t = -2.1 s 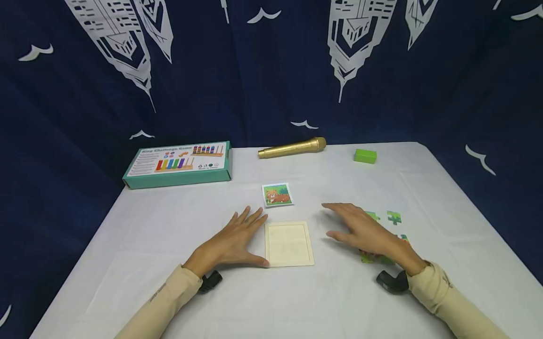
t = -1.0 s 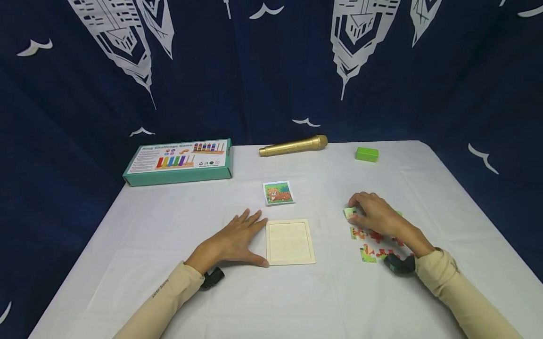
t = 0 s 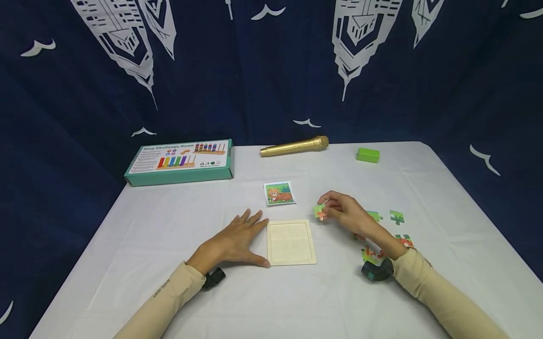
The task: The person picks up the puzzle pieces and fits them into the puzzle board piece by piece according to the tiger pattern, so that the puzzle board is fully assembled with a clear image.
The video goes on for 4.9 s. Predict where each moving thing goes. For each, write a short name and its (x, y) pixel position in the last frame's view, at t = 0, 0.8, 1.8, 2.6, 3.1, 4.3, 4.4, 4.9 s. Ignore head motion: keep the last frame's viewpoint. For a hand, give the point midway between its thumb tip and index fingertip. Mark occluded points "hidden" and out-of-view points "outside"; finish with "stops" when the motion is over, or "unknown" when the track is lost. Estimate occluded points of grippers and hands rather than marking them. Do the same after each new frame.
green and orange corner puzzle piece: (321, 212) (285, 221) (277, 230) stops
right hand: (327, 207) (295, 217) (285, 227) (287, 225) (324, 205) (378, 217) stops

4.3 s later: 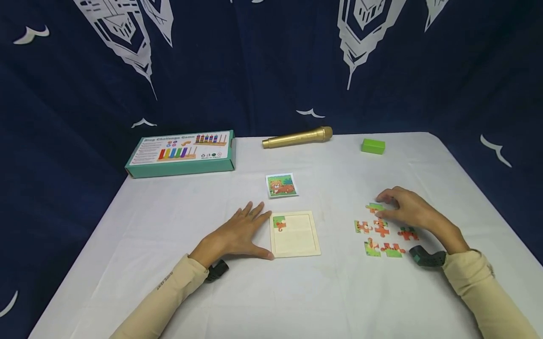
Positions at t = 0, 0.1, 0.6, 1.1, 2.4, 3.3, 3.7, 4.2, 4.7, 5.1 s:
green edge puzzle piece with sky: (375, 208) (375, 208) (374, 207) (364, 202) (294, 215) (291, 220) stops
right hand: (382, 209) (383, 210) (382, 208) (372, 204) (305, 214) (301, 219) stops

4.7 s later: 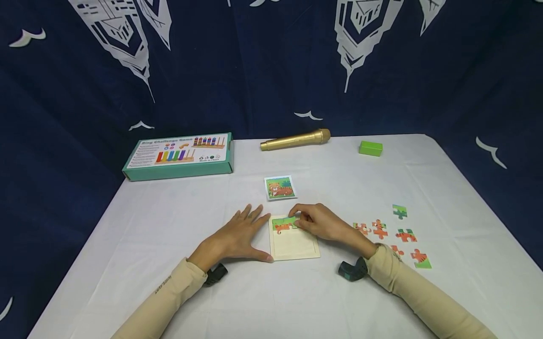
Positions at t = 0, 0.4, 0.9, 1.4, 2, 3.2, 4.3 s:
right hand: (298, 221) (298, 221) (298, 222) (299, 226) (298, 226) (407, 205) (404, 209)

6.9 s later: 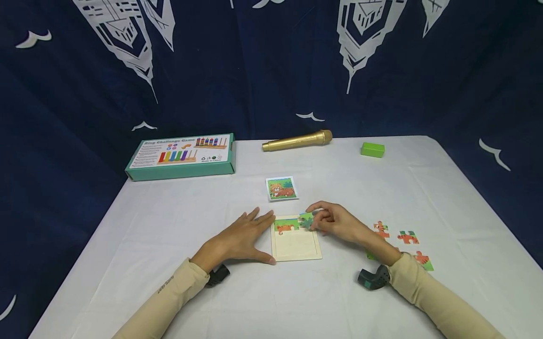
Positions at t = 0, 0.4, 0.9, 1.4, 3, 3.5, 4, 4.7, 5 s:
right hand: (317, 218) (315, 220) (314, 222) (312, 223) (313, 225) (316, 223) (356, 212) (372, 232) (372, 233)

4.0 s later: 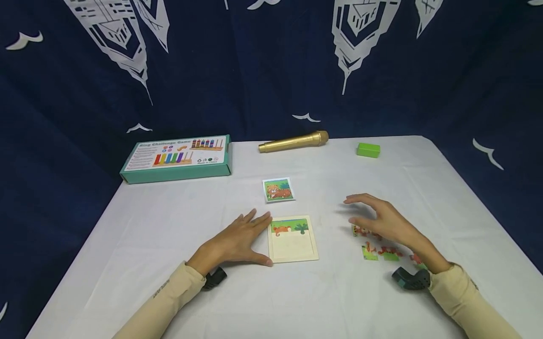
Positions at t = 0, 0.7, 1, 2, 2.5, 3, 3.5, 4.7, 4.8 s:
tiger face edge puzzle piece: (360, 231) (360, 231) (360, 230) (358, 230) (360, 223) (364, 214) (355, 214) (300, 221) (298, 223)
right hand: (352, 212) (368, 233) (369, 233) (367, 234) (368, 223) (372, 213) (362, 213) (314, 223) (311, 224)

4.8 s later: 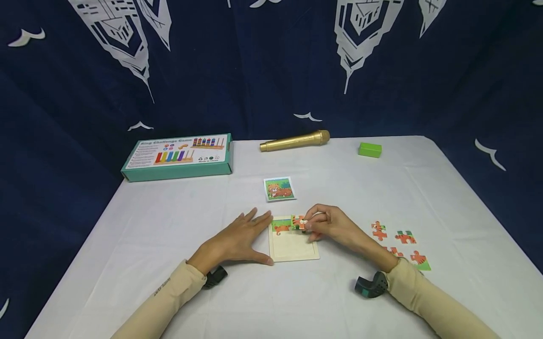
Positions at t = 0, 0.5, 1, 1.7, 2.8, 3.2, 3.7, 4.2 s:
tiger face edge puzzle piece: (299, 222) (286, 232) (281, 232) stops
right hand: (312, 223) (299, 232) (291, 235) (292, 236) (289, 239) (303, 228) (366, 213) (386, 223)

